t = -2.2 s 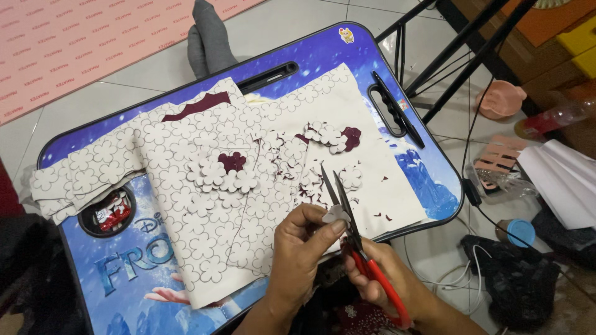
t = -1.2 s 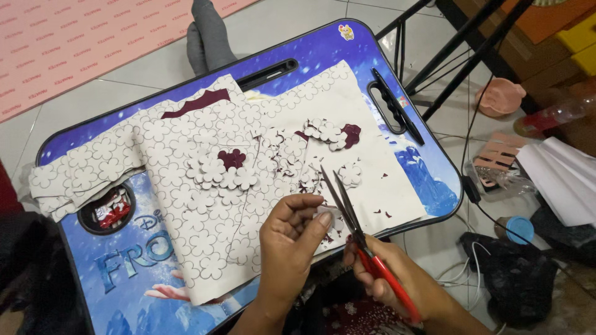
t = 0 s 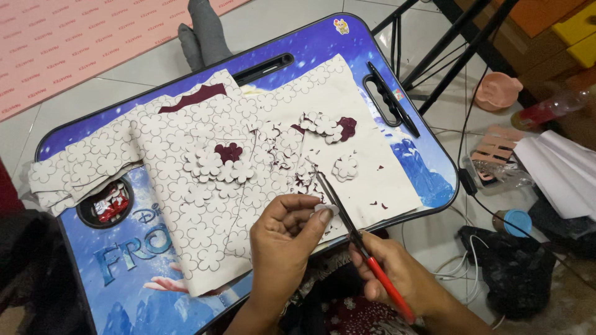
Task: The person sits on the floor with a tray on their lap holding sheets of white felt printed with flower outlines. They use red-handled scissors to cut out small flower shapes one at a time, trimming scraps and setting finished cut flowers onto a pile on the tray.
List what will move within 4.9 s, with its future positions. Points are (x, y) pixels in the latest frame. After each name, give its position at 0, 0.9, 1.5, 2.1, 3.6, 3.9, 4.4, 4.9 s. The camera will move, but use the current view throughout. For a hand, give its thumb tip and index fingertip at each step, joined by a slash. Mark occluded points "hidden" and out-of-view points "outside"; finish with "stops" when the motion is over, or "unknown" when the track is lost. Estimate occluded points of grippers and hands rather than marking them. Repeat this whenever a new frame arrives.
small white felt flower: (325, 210) (316, 198) (312, 196) (317, 204) (322, 199) stops
left hand: (325, 214)/(317, 202) (316, 205)/(310, 184) (318, 204)/(310, 171) (319, 205)/(320, 185) (326, 211)/(312, 186) stops
right hand: (376, 285)/(361, 268) (372, 274)/(349, 260) (369, 274)/(348, 258) (370, 280)/(347, 260) (370, 284)/(344, 249) (372, 281)/(346, 259) stops

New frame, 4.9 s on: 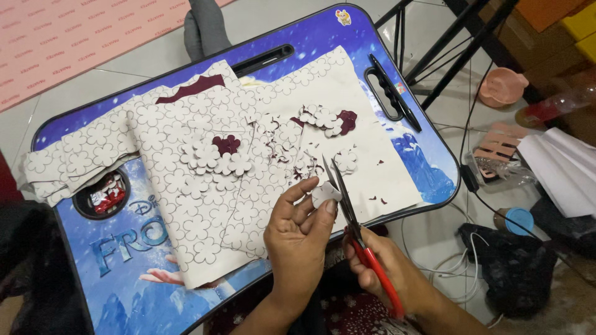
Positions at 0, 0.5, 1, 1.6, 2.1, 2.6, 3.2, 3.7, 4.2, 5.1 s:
red-handled scissors: (356, 230) (358, 234) (358, 234) (362, 234) (363, 241) (363, 240) (365, 226) (362, 212) (352, 208) (338, 208)
small white felt flower: (325, 195) (322, 194) (320, 195) (322, 197) (335, 203) (335, 204) (332, 189) (320, 178) stops
left hand: (329, 206)/(316, 181) (325, 205)/(311, 175) (324, 204)/(310, 175) (328, 210)/(319, 177) (336, 216)/(320, 180) (337, 216)/(322, 182) (332, 201)/(316, 164) (321, 188)/(297, 145) (319, 185)/(295, 153) (322, 189)/(318, 194)
right hand: (368, 276)/(348, 257) (372, 278)/(359, 261) (370, 273)/(365, 264) (372, 280)/(352, 255) (373, 285)/(347, 244) (380, 288)/(346, 247) (381, 272)/(365, 251) (382, 257)/(375, 238) (376, 248)/(353, 233) (352, 249)/(327, 233)

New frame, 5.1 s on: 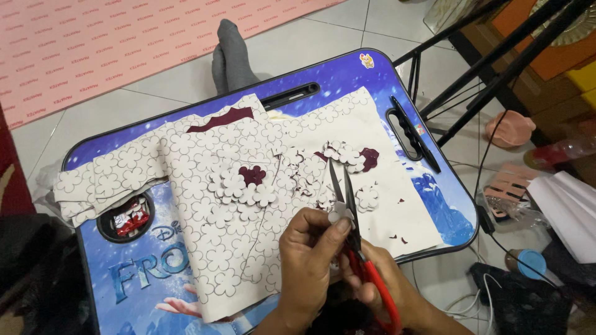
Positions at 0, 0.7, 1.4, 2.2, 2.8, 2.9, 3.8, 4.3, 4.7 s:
red-handled scissors: (356, 244) (356, 248) (363, 252) (361, 253) (362, 254) (361, 254) (359, 257) (378, 251) (368, 259)
small white felt flower: (340, 214) (329, 216) (328, 220) (330, 223) (327, 222) (326, 221) (311, 219) (300, 204) (328, 224)
left hand: (342, 224)/(337, 228) (328, 224)/(324, 226) (327, 228)/(319, 208) (330, 233)/(324, 216) (328, 231)/(321, 209) (327, 230)/(317, 209) (313, 223)/(304, 204) (300, 211)/(295, 188) (327, 236)/(316, 203)
right hand: (374, 290)/(342, 267) (369, 293)/(355, 275) (381, 300)/(347, 267) (376, 302)/(347, 270) (378, 301)/(360, 279) (379, 303)/(361, 281) (371, 305)/(374, 288) (400, 292)/(363, 271) (385, 307)/(355, 272)

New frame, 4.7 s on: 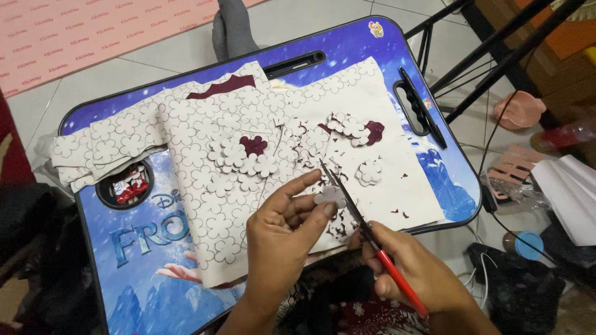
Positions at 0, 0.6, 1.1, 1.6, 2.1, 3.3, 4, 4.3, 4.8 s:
small white felt flower: (330, 197) (332, 200) (329, 199) (322, 200) (320, 199) (342, 201) (346, 219) (340, 216) (331, 211)
left hand: (328, 209)/(318, 177) (333, 211)/(320, 178) (331, 210)/(318, 178) (323, 208)/(309, 175) (321, 205)/(305, 171) (346, 211)/(341, 209) (346, 219)/(342, 205) (339, 218)/(334, 201) (328, 212)/(327, 201)
right hand: (384, 277)/(354, 247) (390, 285)/(355, 250) (384, 280)/(361, 255) (382, 284)/(374, 262) (381, 281)/(369, 262) (376, 278)/(348, 253) (396, 279)/(355, 259) (393, 280)/(361, 262) (389, 283)/(367, 265)

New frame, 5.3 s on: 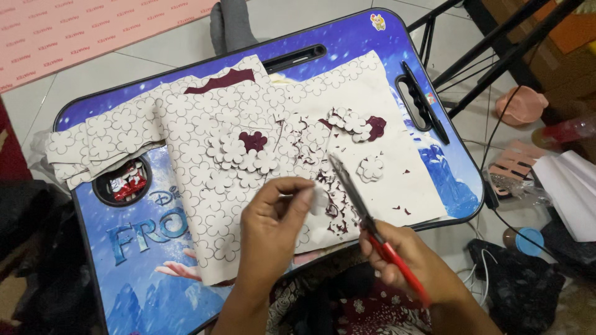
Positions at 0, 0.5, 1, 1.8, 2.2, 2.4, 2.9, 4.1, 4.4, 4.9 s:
red-handled scissors: (371, 227) (376, 219) (373, 230) (366, 236) (365, 236) (367, 236) (365, 237) (365, 238) (367, 235) (362, 235)
small white felt flower: (317, 200) (301, 189) (316, 192) (331, 201) (330, 201) (332, 200) (330, 200) (327, 198) (340, 205) (344, 206)
left hand: (311, 196)/(313, 189) (300, 190)/(305, 161) (317, 197)/(315, 181) (331, 210)/(324, 186) (331, 210)/(324, 186) (334, 210)/(326, 186) (330, 211)/(323, 191) (325, 202)/(321, 195) (340, 211)/(334, 205) (348, 218)/(340, 222)
right hand: (388, 271)/(369, 257) (388, 253)/(361, 242) (391, 277)/(353, 245) (387, 285)/(351, 246) (385, 287)/(354, 252) (390, 290)/(354, 251) (384, 286)/(362, 259) (383, 285)/(371, 263) (393, 286)/(357, 254) (383, 284)/(351, 256)

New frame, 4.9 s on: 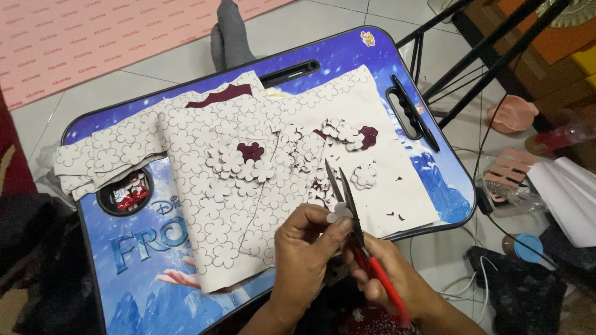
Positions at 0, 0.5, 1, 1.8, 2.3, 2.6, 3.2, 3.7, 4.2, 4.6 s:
red-handled scissors: (359, 241) (358, 240) (364, 246) (364, 243) (420, 180) (420, 177) (416, 180) (407, 184) (404, 185) (403, 186)
small white felt flower: (340, 213) (334, 213) (342, 225) (327, 217) (318, 194) (314, 192) (341, 183) (363, 176) (355, 176) (355, 176)
left hand: (344, 224)/(336, 228) (338, 214)/(332, 202) (344, 230)/(339, 212) (326, 220)/(324, 208) (312, 207)/(306, 183) (308, 207)/(301, 183) (369, 186)/(361, 161) (364, 183)/(355, 170) (333, 162)/(328, 148) (355, 185)/(345, 172)
right hand: (378, 288)/(348, 263) (372, 288)/(347, 260) (386, 286)/(347, 260) (379, 279)/(368, 268) (465, 188)/(400, 212) (462, 179)/(401, 207) (443, 181)/(396, 208) (431, 189)/(387, 216) (428, 191)/(386, 217) (426, 192)/(384, 219)

